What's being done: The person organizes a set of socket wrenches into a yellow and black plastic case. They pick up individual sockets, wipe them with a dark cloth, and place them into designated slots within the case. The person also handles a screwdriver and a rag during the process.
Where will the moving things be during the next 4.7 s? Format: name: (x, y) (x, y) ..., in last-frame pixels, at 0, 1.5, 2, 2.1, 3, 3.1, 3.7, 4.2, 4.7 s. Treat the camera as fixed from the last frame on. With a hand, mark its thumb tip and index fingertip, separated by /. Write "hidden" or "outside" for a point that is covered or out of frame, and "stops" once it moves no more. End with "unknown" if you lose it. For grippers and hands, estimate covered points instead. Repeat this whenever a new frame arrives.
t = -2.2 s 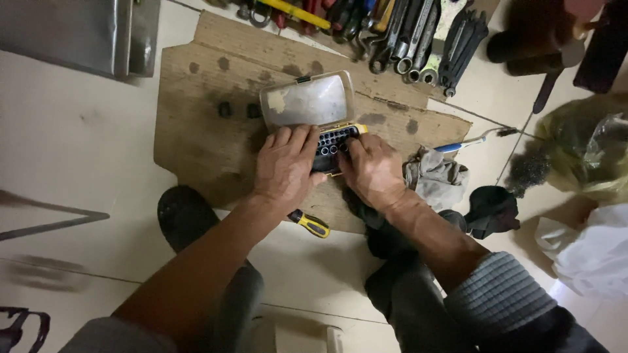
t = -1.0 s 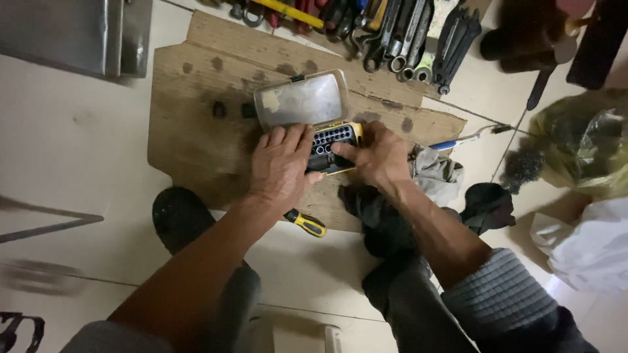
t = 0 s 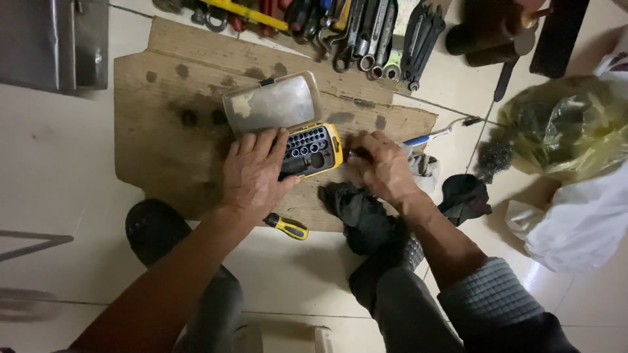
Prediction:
large chrome socket: (350, 153) (323, 146) (324, 145) (324, 146) (362, 133) stops
right hand: (353, 158)/(352, 147) (325, 150)/(323, 139) (324, 150)/(326, 139) (324, 149)/(326, 139) (353, 137)/(362, 126) (353, 139)/(361, 126) (366, 138)/(374, 123) (364, 91)/(359, 89) outside

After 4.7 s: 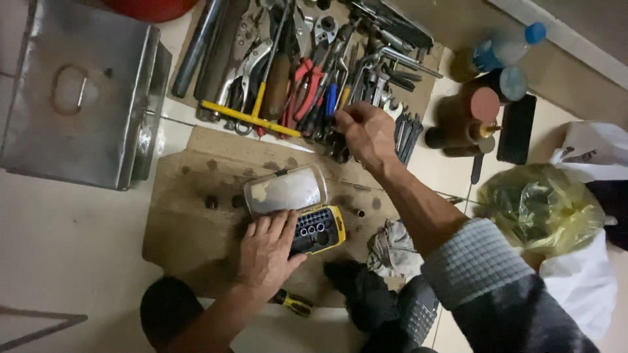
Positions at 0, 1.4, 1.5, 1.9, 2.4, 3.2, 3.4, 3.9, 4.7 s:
dark hex key: hidden hidden hidden (365, 221) (380, 148) (327, 229) (324, 230) hidden hidden
right hand: (340, 114)/(336, 116) (404, 75)/(400, 79) (401, 67)/(402, 60) (396, 229)/(384, 214) (391, 139)/(397, 126) (329, 236)/(331, 232) (325, 236)/(328, 231) (318, 234)/(322, 239) (309, 245)/(315, 236)

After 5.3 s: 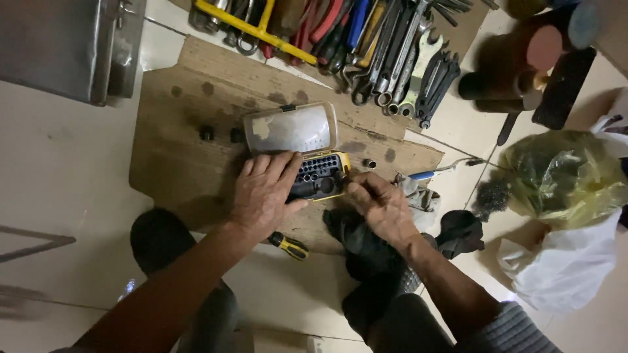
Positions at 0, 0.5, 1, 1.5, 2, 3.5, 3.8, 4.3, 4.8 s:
chrome socket: (341, 176) hidden hidden hidden (382, 152) (377, 150) stops
dark hex key: (346, 179) (369, 178) hidden hidden hidden (388, 203) stops
right hand: (348, 184)/(347, 184) (374, 183)/(368, 184) (332, 183)/(345, 172) (334, 179)/(342, 170) (372, 155)/(379, 148) (309, 179)/(342, 162) (304, 179)/(342, 150) (302, 168)/(334, 149) (307, 175)/(333, 152)

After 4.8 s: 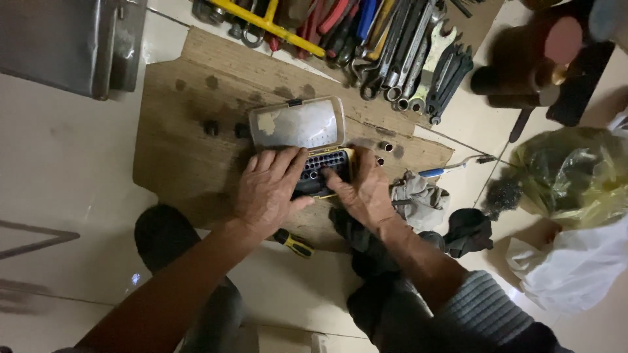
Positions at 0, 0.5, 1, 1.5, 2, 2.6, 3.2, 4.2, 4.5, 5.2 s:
chrome socket: (323, 173) (324, 172) (357, 166) (389, 160) stops
right hand: (314, 171)/(341, 147) (325, 177)/(334, 168) (379, 171)/(392, 167) (392, 173)/(399, 164) (313, 174)/(355, 154) (308, 171)/(352, 145) (307, 171)/(350, 147) (311, 173)/(350, 140) (309, 170)/(350, 141) (315, 174)/(350, 138)

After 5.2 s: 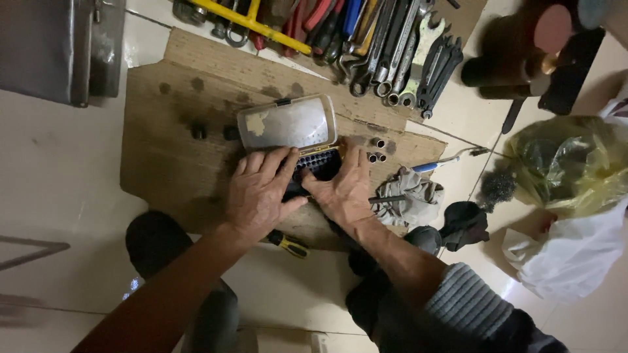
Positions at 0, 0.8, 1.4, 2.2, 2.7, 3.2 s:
small chrome socket: (304, 172) (317, 171) (335, 160) (361, 146) stops
right hand: (307, 175)/(340, 137) (316, 180)/(332, 167) (322, 171)/(327, 170) (303, 186)/(332, 170) (300, 177)/(320, 176) (302, 179)/(308, 170)

